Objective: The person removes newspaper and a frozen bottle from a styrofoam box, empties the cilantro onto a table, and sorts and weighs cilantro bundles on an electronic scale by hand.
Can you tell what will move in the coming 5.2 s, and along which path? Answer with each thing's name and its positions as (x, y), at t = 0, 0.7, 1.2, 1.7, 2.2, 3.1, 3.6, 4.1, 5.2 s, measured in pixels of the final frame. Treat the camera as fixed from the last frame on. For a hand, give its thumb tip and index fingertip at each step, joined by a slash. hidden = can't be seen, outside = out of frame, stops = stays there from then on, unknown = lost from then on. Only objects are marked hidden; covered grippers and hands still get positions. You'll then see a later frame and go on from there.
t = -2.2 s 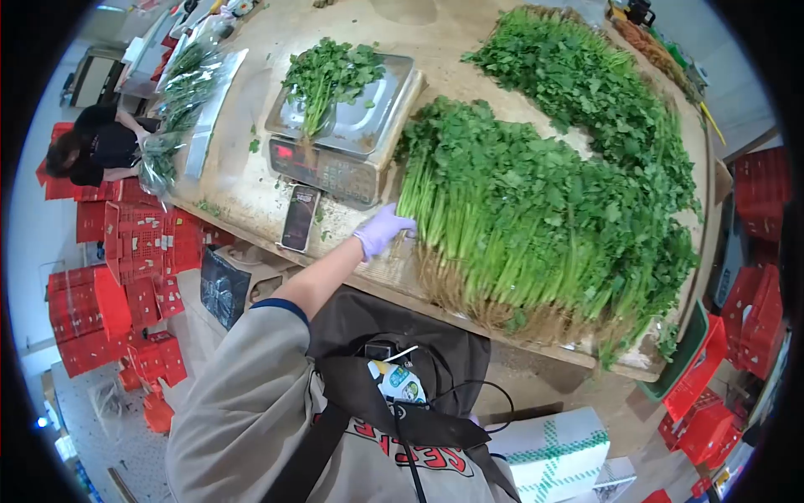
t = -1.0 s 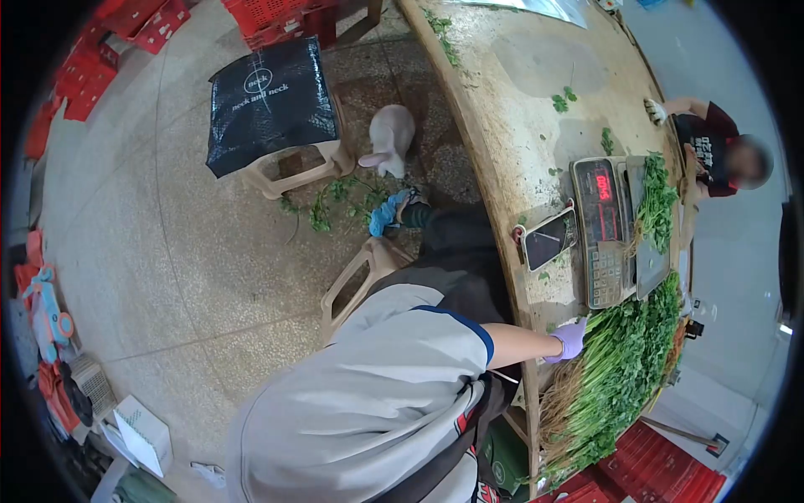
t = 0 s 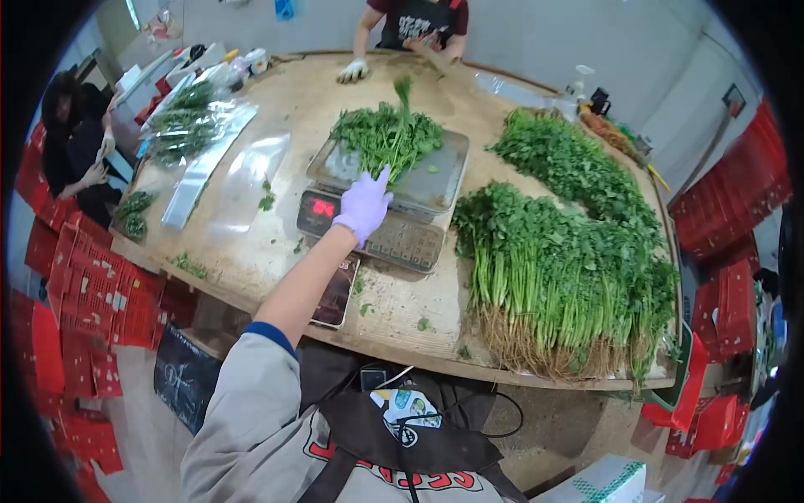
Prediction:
cilantro bunch: (383, 141) (383, 141) (427, 137) (426, 106) (426, 106) (426, 106) hidden hidden hidden
cilantro bunch: hidden hidden hidden (497, 248) (468, 254) (400, 145) (417, 148) (399, 101) (399, 101)
left hand: (387, 187)/(383, 160) (313, 177)/(305, 168) (424, 146)/(417, 116) (476, 217)/(477, 211) (474, 283)/(476, 281) (352, 175)/(344, 155) (383, 169)/(386, 141) (470, 202)/(471, 193) (489, 287)/(490, 298)
right hand: (490, 412)/(486, 420) (578, 407)/(583, 397) (496, 343)/(505, 337) (500, 291)/(506, 304) (470, 306)/(478, 313) (473, 295)/(485, 269) (472, 320)/(487, 302) (488, 319)/(491, 318) (485, 311)/(493, 317)

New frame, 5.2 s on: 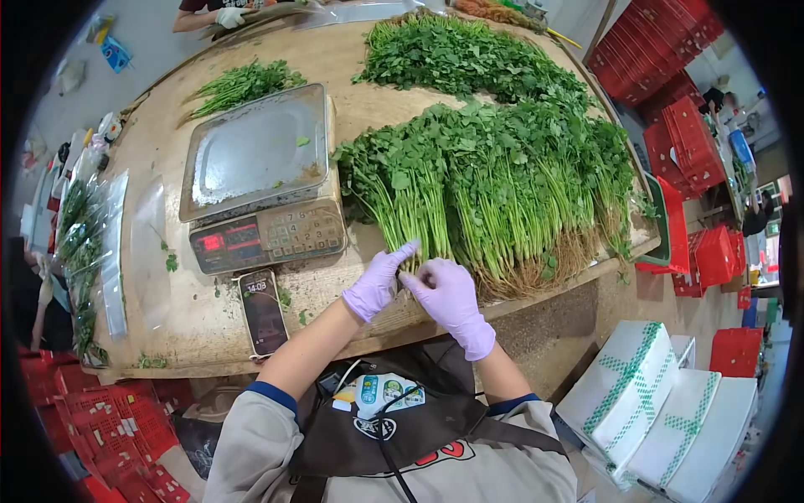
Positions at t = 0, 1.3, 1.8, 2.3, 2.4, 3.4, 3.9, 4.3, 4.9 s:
cilantro bunch: (402, 207) (234, 131) (233, 138) (236, 143) (236, 143) (166, 76) (182, 123) stops
cilantro bunch: hidden (411, 192) (402, 190) (406, 198) (406, 198) (411, 204) (432, 184) (433, 195) (385, 224)
left hand: (409, 239)/(417, 247) (197, 195)/(191, 184) (215, 183)/(201, 159) (195, 169)/(193, 170) (194, 164)/(191, 161) (152, 104)/(134, 95) (392, 258)/(395, 245) (368, 251)/(376, 241) (401, 276)/(413, 273)
right hand: (414, 272)/(427, 273) (415, 257)/(426, 225) (416, 258)/(423, 224) (416, 265)/(438, 230) (417, 266)/(438, 230) (424, 268)/(451, 229) (452, 239)/(449, 236) (451, 246)/(442, 242) (400, 282)/(412, 280)

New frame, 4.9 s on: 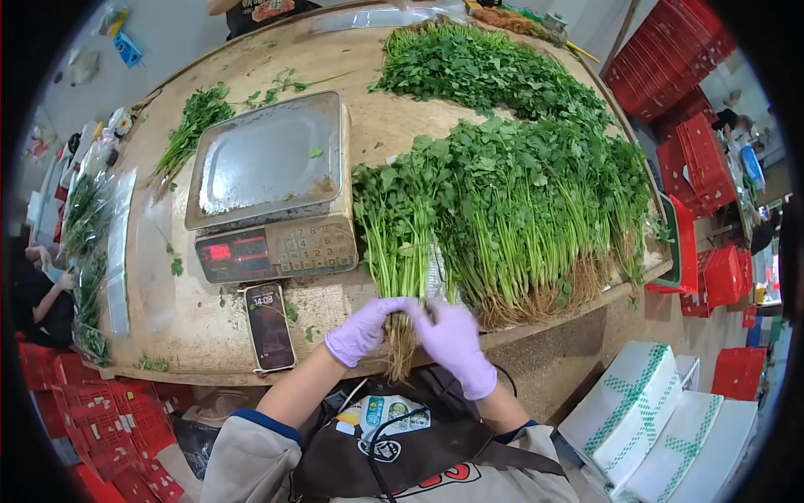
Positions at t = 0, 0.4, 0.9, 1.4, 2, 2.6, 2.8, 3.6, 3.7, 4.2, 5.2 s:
cilantro bunch: (400, 245) (402, 246) (417, 246) (423, 221) (270, 148) (247, 164) (247, 164) (273, 144) (279, 135) (218, 106) (218, 106)
cilantro bunch: hidden hidden hidden (458, 263) (461, 241) (459, 245) (440, 262) (450, 251) (455, 257) (426, 230) (415, 251)
left hand: (414, 302)/(426, 298) (416, 317)/(422, 308) (427, 320)/(431, 302) (408, 308)/(406, 282) (224, 210)/(210, 170) (182, 172)/(183, 164) (189, 188)/(188, 186) (227, 196)/(216, 157) (220, 166)/(214, 145) (405, 250)/(417, 272) (436, 290)/(438, 289)
right hand: (413, 308)/(425, 305) (423, 272)/(431, 270) (468, 314)/(472, 292) (443, 290)/(437, 288) (486, 280)/(483, 300) (481, 281)/(477, 301) (474, 292)/(470, 313) (464, 295)/(457, 301) (462, 297)/(457, 303) (437, 301)/(441, 284) (453, 308)/(471, 303)

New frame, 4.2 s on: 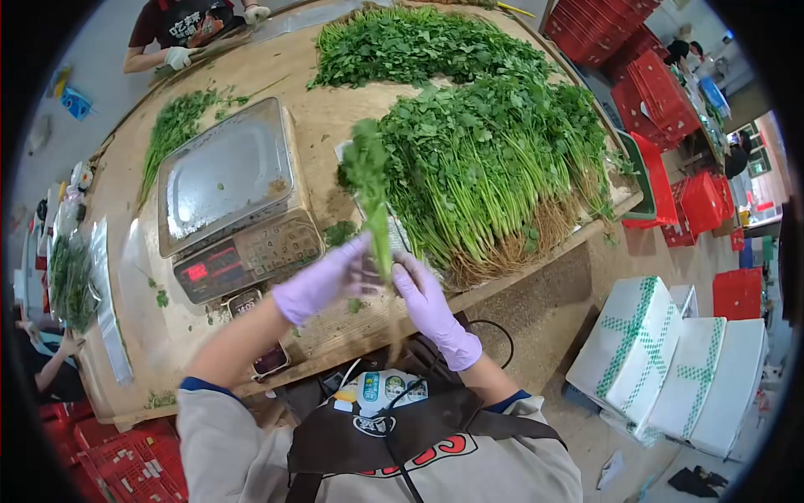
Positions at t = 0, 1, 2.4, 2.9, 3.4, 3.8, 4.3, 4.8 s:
cilantro bunch: (373, 201) (374, 220) (230, 158) (139, 185) stops
cilantro bunch: hidden hidden (409, 200) (388, 203) (363, 219) (380, 224) (369, 226) (328, 190)
left hand: (358, 225)/(375, 244) (402, 259)/(404, 259) (189, 212)/(182, 194) (229, 178)/(233, 175) (404, 269)/(407, 265) (406, 267)/(407, 267) (401, 263)/(407, 261) (358, 243)/(359, 234)
right hand: (401, 268)/(402, 251) (420, 272)/(435, 263) (428, 255)/(422, 249) (408, 254)/(398, 254) (426, 265)/(437, 263) (407, 282)/(417, 276) (425, 270)/(432, 267) (417, 255)/(422, 249)

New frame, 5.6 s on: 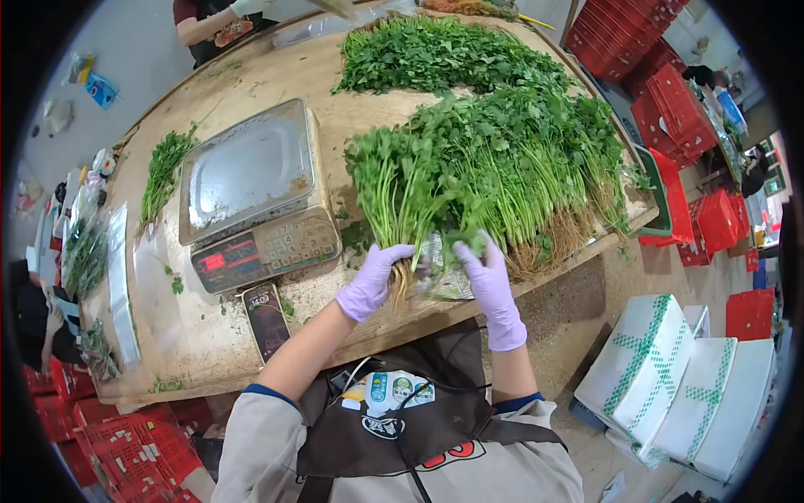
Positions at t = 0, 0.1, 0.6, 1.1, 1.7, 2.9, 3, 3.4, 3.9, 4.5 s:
cilantro bunch: (394, 201) (389, 211) (272, 121) (185, 137) stops
cilantro bunch: hidden hidden hidden hidden hidden hidden hidden (463, 205) (403, 208) (402, 208)
left hand: (415, 246)/(418, 238) (412, 254)/(416, 244) (244, 181)/(248, 156) (288, 256)/(279, 247) (344, 273)/(345, 274) (316, 189)/(318, 183) (393, 240)/(405, 247) (417, 248)/(429, 250) (379, 226)/(416, 231) (419, 244)/(419, 240)
right hand: (457, 243)/(454, 236) (431, 262)/(439, 249) (393, 283)/(392, 246) (449, 268)/(463, 268) (395, 280)/(400, 291) (419, 272)/(421, 276) (423, 270)/(428, 272) (476, 258)/(496, 239) (430, 255)/(433, 252) (437, 250)/(441, 242)

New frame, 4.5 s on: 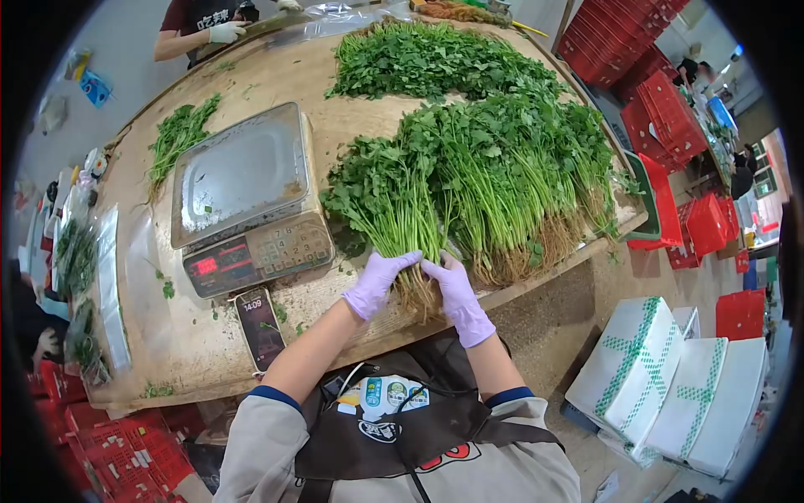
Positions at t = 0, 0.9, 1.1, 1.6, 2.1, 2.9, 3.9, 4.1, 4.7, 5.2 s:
cilantro bunch: (396, 214) (250, 118) (237, 160) (218, 170) (218, 170) (259, 79) (278, 88) stops
small cilantro sprig: hidden (451, 210) (438, 205) (386, 234) (313, 207) hidden hidden hidden hidden hidden
cilantro bunch: hidden hidden hidden hidden (437, 201) (438, 207) (416, 200) (426, 202) (272, 140) (231, 164)
left hand: (412, 249)/(412, 245) (209, 181)/(195, 153) (212, 210)/(194, 179) (384, 270)/(380, 273) (239, 204)/(248, 189) (201, 97)/(189, 78) (443, 240)/(446, 243) (445, 221)/(451, 229) (229, 177)/(245, 176) (183, 195)/(169, 189)
right hand: (430, 255)/(433, 247) (463, 240)/(449, 246) (454, 242)/(444, 259) (387, 277)/(381, 285) (451, 243)/(441, 243) (455, 246)/(459, 240) (470, 249)/(483, 252) (452, 248)/(462, 253) (436, 252)/(457, 239) (341, 405)/(346, 375)

